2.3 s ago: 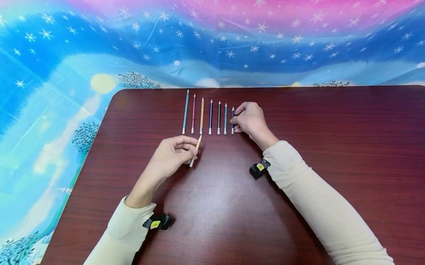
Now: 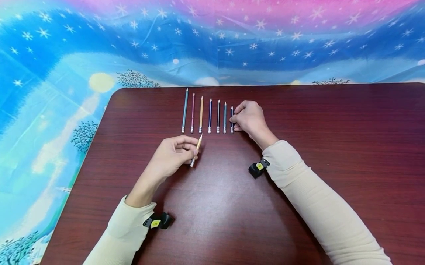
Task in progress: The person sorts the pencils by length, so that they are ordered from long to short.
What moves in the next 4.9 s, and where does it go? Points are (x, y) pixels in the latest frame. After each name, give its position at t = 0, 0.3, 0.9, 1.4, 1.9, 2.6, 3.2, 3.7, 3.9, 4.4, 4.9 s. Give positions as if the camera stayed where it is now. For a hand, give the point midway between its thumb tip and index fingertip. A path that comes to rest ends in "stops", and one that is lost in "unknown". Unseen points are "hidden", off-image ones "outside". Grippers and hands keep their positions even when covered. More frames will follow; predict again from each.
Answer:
short yellow pencil: (197, 151) (196, 151) (197, 151) (197, 151) (197, 151) (202, 153) (223, 134) (234, 122) (238, 119) (246, 118) (247, 121)
left hand: (199, 149) (199, 149) (199, 149) (200, 149) (200, 150) (205, 150) (225, 131) (237, 120) (241, 117) (249, 116) (250, 118)
right hand: (234, 116) (235, 116) (235, 117) (235, 117) (235, 116) (244, 122) (267, 134) (276, 136) (277, 136) (279, 134) (281, 134)

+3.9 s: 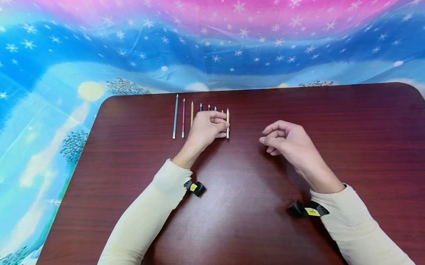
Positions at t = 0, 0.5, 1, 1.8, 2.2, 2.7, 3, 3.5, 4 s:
short yellow pencil: (228, 123) (235, 121) (236, 124) (233, 125) stops
left hand: (230, 120) (238, 119) (239, 121) (236, 122) stops

